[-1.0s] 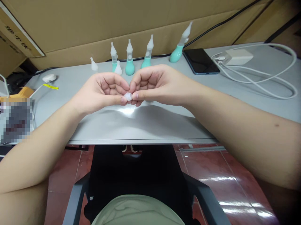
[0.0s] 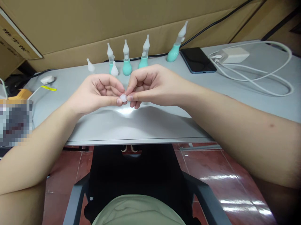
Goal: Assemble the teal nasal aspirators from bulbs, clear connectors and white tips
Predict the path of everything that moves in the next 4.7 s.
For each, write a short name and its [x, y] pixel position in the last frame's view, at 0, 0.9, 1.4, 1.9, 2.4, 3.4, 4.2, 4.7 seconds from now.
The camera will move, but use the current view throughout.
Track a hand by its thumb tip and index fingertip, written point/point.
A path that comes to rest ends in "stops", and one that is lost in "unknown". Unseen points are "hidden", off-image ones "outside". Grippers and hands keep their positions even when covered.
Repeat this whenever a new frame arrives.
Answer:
left hand: [127, 106]/[123, 93] [126, 110]/[126, 100] [126, 110]/[126, 100] [125, 110]/[126, 100] [124, 110]/[127, 100] [122, 111]/[125, 99] [125, 109]/[123, 99] [126, 108]/[123, 96]
right hand: [118, 108]/[128, 96] [124, 110]/[130, 102] [125, 108]/[130, 103] [126, 105]/[130, 103] [126, 104]/[130, 103] [127, 103]/[129, 103] [125, 104]/[129, 101] [118, 106]/[128, 97]

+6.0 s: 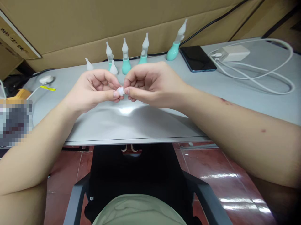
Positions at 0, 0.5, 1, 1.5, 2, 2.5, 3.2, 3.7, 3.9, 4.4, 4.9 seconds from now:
white aspirator tip: [120, 91] [120, 90] [121, 90] [120, 91] [120, 92] [120, 94] [120, 100] [120, 101] [120, 101] [121, 101] [120, 98]
left hand: [123, 97]/[118, 87] [123, 96]/[120, 86] [124, 94]/[119, 85] [123, 94]/[118, 87] [125, 94]/[119, 88] [124, 97]/[118, 90] [123, 110]/[117, 100] [121, 113]/[119, 100] [121, 110]/[118, 102] [121, 106]/[119, 100] [122, 103]/[119, 96]
right hand: [123, 92]/[126, 91] [124, 90]/[125, 91] [124, 86]/[127, 90] [123, 86]/[127, 92] [124, 86]/[127, 93] [125, 89]/[127, 95] [125, 94]/[125, 101] [126, 96]/[124, 102] [126, 96]/[125, 102] [126, 95]/[125, 101] [125, 95]/[124, 98]

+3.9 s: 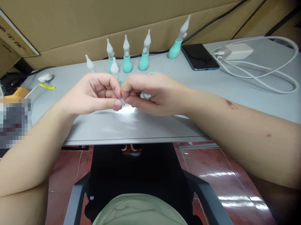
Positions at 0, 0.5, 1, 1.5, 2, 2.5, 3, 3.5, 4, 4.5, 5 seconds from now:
white aspirator tip: [122, 101] [123, 102] [122, 98] [122, 96] [120, 95] [119, 94] [119, 93] [119, 91] [119, 92] stops
left hand: [123, 111]/[121, 103] [123, 106]/[121, 101] [125, 104]/[122, 97] [124, 104]/[120, 94] [125, 106]/[117, 94] [155, 97]/[141, 73] [127, 108]/[119, 91] [126, 104]/[121, 87] [125, 100]/[128, 82] [121, 99]/[130, 85] [120, 99]/[128, 88]
right hand: [129, 96]/[127, 103] [129, 95]/[127, 102] [127, 96]/[127, 99] [122, 94]/[126, 96] [115, 100]/[124, 92] [111, 102]/[121, 85] [112, 100]/[119, 90] [110, 99]/[122, 90] [110, 99]/[124, 91] [113, 98]/[124, 91] [115, 98]/[124, 92]

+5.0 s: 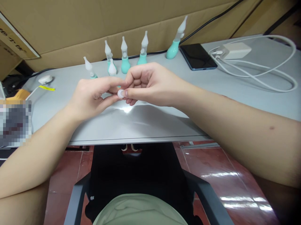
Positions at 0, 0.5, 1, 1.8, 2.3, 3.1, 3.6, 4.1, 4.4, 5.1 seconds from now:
left hand: [121, 99]/[129, 88] [122, 99]/[131, 90] [124, 103]/[129, 85] [124, 104]/[131, 84] [127, 104]/[126, 82] [123, 96]/[126, 76] [119, 96]/[128, 77] [118, 98]/[130, 81] [116, 97]/[128, 83] [116, 97]/[127, 89]
right hand: [116, 98]/[124, 92] [118, 98]/[125, 92] [116, 99]/[127, 92] [118, 99]/[128, 92] [116, 100]/[125, 93] [120, 97]/[129, 91] [118, 101]/[130, 92] [121, 101]/[130, 93] [120, 102]/[131, 93] [126, 103]/[132, 96]

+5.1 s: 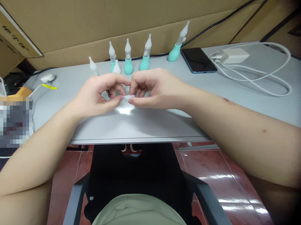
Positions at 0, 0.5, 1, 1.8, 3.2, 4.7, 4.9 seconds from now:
left hand: [119, 97]/[130, 90] [118, 98]/[130, 90] [117, 102]/[128, 98] [119, 103]/[129, 99] [122, 101]/[136, 87] [120, 98]/[134, 88] [120, 97]/[133, 86]
right hand: [128, 103]/[134, 96] [129, 101]/[134, 99] [131, 106]/[134, 102] [131, 102]/[133, 101] [133, 99]/[129, 99] [132, 100]/[129, 100] [132, 96]/[127, 96]

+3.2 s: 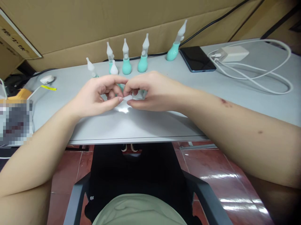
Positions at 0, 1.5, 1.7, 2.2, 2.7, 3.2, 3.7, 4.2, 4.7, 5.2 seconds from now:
white aspirator tip: [128, 98] [128, 98] [127, 94] [131, 81] [129, 84] [129, 84] [129, 90] [132, 106] stops
left hand: [120, 101]/[133, 87] [117, 99]/[131, 88] [118, 97]/[130, 86] [115, 91]/[121, 83] [114, 92]/[118, 89] [112, 91]/[117, 90] [108, 87]/[113, 87] [108, 89]/[113, 90] [106, 91]/[110, 93] [108, 93]/[112, 95]
right hand: [130, 99]/[127, 99] [130, 101]/[127, 100] [129, 97]/[125, 96] [126, 84]/[131, 82] [127, 85]/[130, 85] [129, 82]/[133, 86] [129, 86]/[128, 92] [131, 96]/[130, 100] [135, 77]/[135, 82] [142, 94]/[143, 95]

